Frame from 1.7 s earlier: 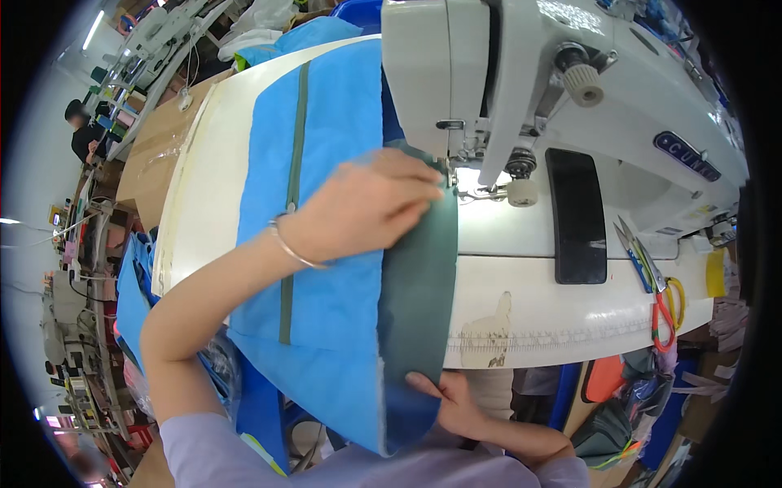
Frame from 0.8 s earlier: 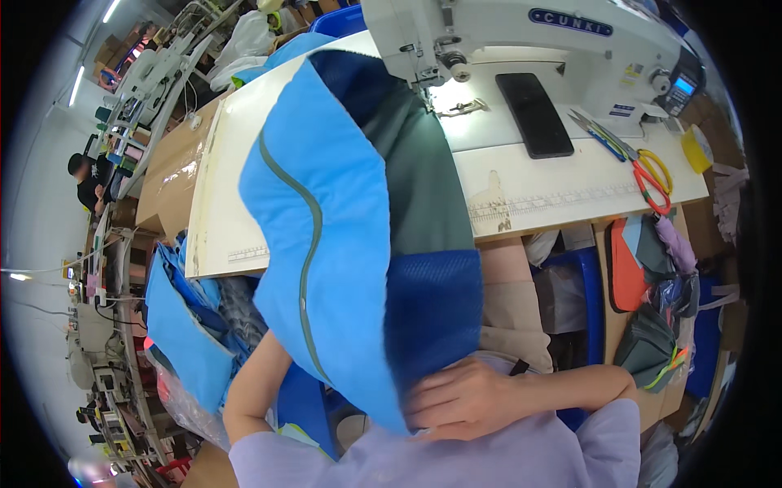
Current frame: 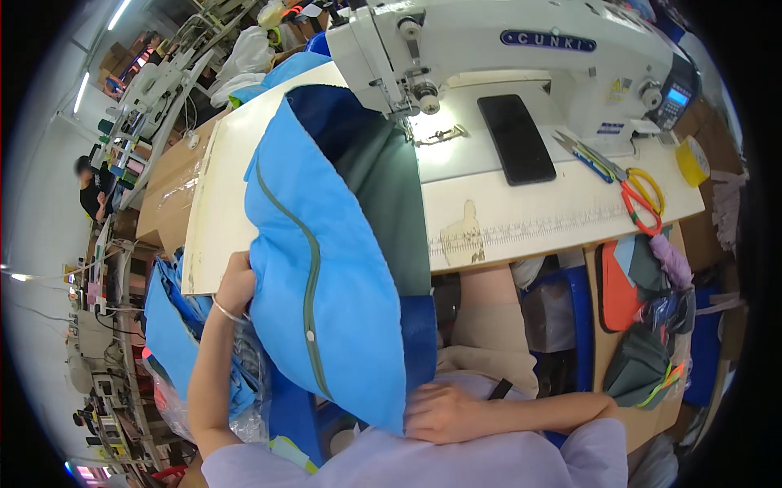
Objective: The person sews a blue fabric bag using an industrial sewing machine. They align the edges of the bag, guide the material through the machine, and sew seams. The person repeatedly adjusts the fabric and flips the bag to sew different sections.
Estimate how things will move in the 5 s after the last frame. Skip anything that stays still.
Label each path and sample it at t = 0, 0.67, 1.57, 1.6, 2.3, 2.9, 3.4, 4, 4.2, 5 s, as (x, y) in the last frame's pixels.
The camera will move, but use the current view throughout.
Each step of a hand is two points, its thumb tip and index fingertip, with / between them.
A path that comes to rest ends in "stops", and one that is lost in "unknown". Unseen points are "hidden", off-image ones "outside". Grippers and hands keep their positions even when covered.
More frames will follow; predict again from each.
blue fabric bag with green zipper: (342, 250) (346, 224) (336, 173) (339, 173) (324, 183) (326, 153) (357, 157) (329, 185) (320, 183) (323, 171)
left hand: (270, 266)/(278, 261) (273, 242)/(286, 239) (246, 139)/(252, 136) (250, 133)/(257, 128) (332, 270)/(330, 250) (341, 196)/(361, 145) (332, 188)/(327, 164) (407, 243)/(402, 231) (412, 214)/(414, 175) (399, 226)/(413, 176)
right hand: (404, 436)/(401, 429) (412, 405)/(407, 400) (399, 310)/(399, 293) (401, 308)/(400, 290) (403, 302)/(389, 279) (408, 309)/(398, 288) (364, 293)/(370, 267) (421, 319)/(423, 302) (425, 315)/(412, 299) (427, 302)/(412, 282)

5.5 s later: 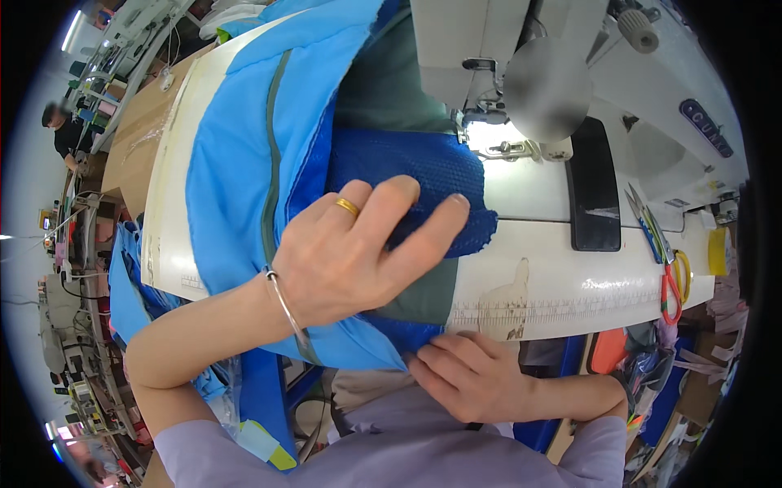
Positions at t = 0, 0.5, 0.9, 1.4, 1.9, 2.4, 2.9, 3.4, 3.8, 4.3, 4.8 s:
blue fabric bag with green zipper: (320, 177) (329, 185) (330, 194) (336, 162) (334, 122) (337, 103) (337, 158) (331, 151) (333, 135) (336, 136) (345, 156)
left hand: (381, 236)/(442, 204) (388, 335)/(424, 290) (411, 337)/(444, 293) (426, 312)/(451, 267) (429, 233)/(452, 193) (360, 225)/(361, 163) (400, 380)/(416, 371) (417, 201)/(442, 178) (422, 187)/(446, 167) (408, 196)/(448, 173) (411, 210)/(447, 182)
right hand: (430, 379)/(416, 356) (434, 379)/(430, 360) (440, 377)/(438, 362) (456, 358)/(444, 344) (464, 274)/(454, 262) (451, 238)/(454, 224) (454, 286)/(442, 265) (453, 308)/(450, 291) (448, 311)/(441, 290) (441, 303)/(443, 281) (446, 307)/(442, 283)

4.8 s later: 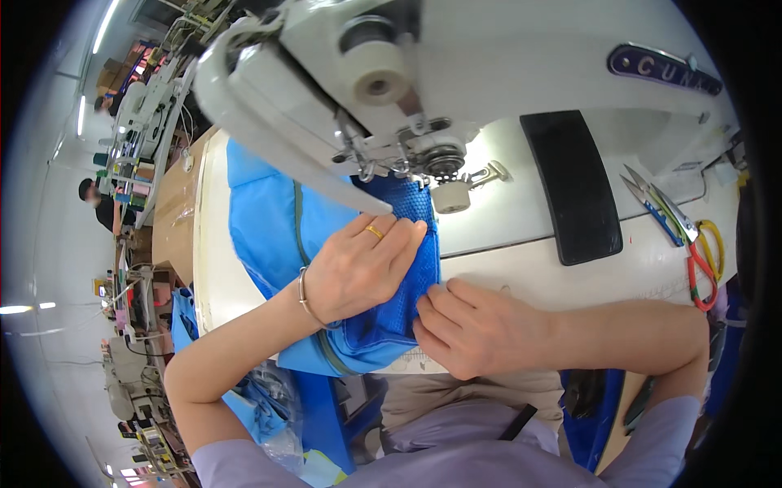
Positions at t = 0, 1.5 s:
blue fabric bag with green zipper: (324, 226) (319, 195)
left hand: (395, 257)/(419, 226) (402, 219)/(420, 201)
right hand: (443, 338)/(435, 318) (446, 293)/(438, 278)

